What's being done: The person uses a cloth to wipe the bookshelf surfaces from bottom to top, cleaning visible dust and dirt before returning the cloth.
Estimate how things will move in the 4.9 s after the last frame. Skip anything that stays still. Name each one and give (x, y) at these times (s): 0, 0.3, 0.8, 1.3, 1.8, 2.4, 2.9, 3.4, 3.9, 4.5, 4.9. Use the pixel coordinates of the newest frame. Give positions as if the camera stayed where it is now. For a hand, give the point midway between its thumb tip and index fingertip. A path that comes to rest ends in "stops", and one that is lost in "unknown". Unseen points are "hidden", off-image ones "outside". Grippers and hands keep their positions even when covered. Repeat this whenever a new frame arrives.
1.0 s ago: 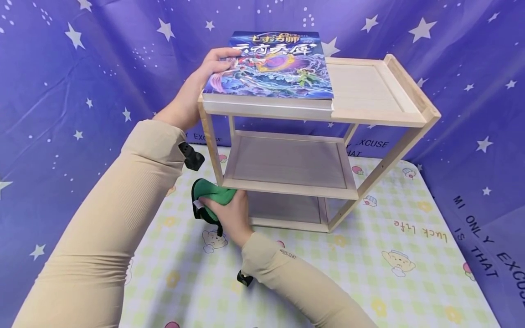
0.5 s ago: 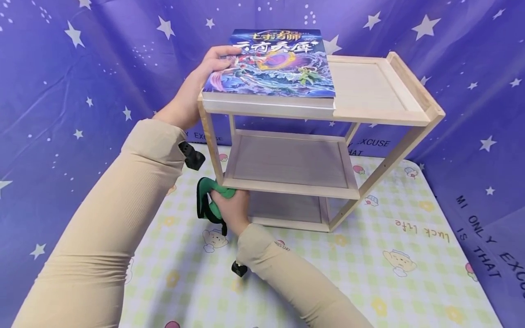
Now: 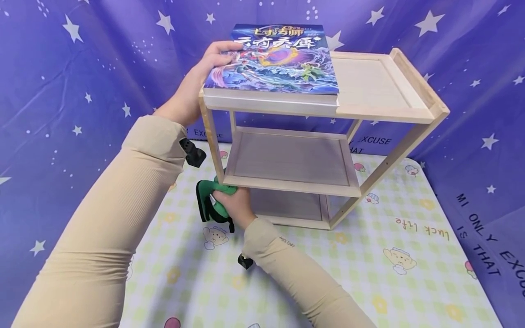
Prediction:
green cloth with black trim: (211, 200) (213, 202) (221, 211) (224, 219) (225, 220) (223, 216) (218, 204) (217, 205) (222, 215) (225, 221) (225, 220)
right hand: (224, 183) (224, 187) (225, 194) (230, 203) (231, 204) (232, 193) (226, 187) (226, 188) (230, 197) (234, 203) (234, 200)

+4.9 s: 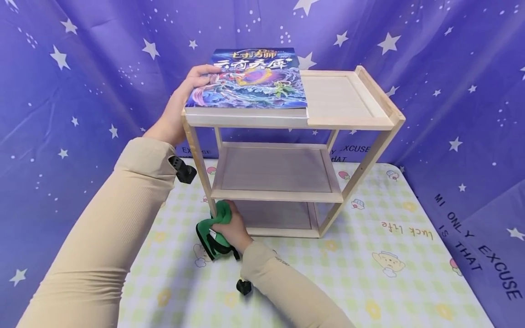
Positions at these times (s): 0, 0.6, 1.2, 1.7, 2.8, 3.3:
green cloth with black trim: (214, 232) (206, 220) (210, 225) (215, 231) (245, 249) hidden
right hand: (223, 212) (217, 201) (220, 205) (224, 213) (253, 228) unknown

